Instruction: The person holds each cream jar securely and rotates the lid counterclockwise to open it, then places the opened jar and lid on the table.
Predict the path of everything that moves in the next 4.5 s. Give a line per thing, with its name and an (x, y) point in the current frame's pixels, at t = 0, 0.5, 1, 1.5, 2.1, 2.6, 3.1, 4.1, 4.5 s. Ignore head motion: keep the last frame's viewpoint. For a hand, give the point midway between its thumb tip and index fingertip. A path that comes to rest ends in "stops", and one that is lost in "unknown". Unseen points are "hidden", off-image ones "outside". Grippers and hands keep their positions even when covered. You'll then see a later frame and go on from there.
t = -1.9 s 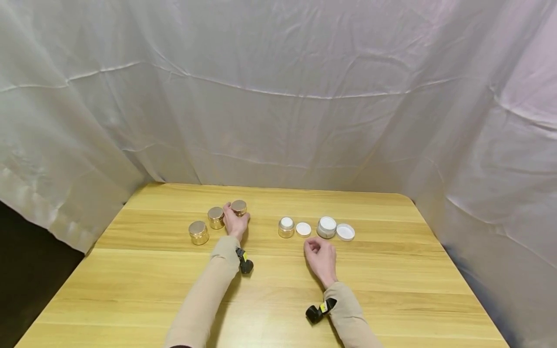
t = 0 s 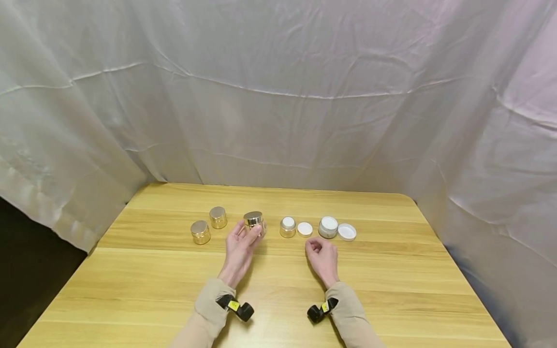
gold cream jar: (255, 225) (260, 230) (267, 234) (273, 237) (275, 241) stops
gold jar lid with white lining: (253, 217) (264, 222) (273, 227) (280, 232) (282, 236) stops
left hand: (258, 223) (264, 225) (269, 230) (273, 230) (277, 233) stops
right hand: (309, 244) (309, 244) (308, 243) (303, 236) (283, 236) stops

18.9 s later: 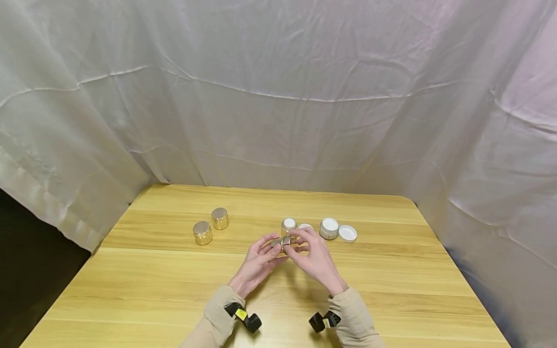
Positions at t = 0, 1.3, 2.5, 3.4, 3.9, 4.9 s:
gold cream jar: (278, 246) (278, 246) (278, 247) (280, 244) (280, 239) (267, 232)
left hand: (281, 242) (282, 242) (281, 242) (278, 239) (275, 237) (267, 228)
right hand: (287, 242) (288, 239) (287, 241) (288, 242) (295, 235) (295, 234)

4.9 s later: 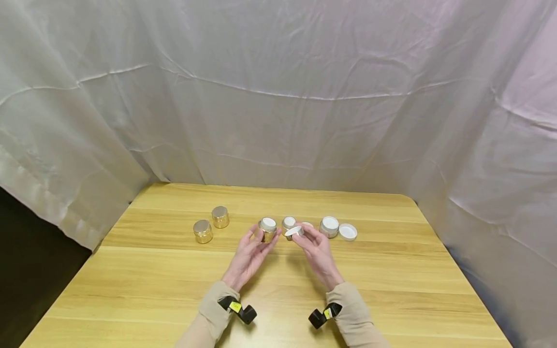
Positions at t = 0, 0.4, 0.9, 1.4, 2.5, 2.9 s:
gold cream jar: (267, 230) (261, 227) (251, 222) (250, 222) (246, 221) (247, 225)
gold jar lid with white lining: (294, 233) (283, 244) (272, 244) (269, 238) (273, 230) (273, 228)
left hand: (267, 226) (261, 222) (251, 218) (250, 218) (248, 218) (250, 224)
right hand: (295, 232) (282, 245) (269, 247) (270, 241) stops

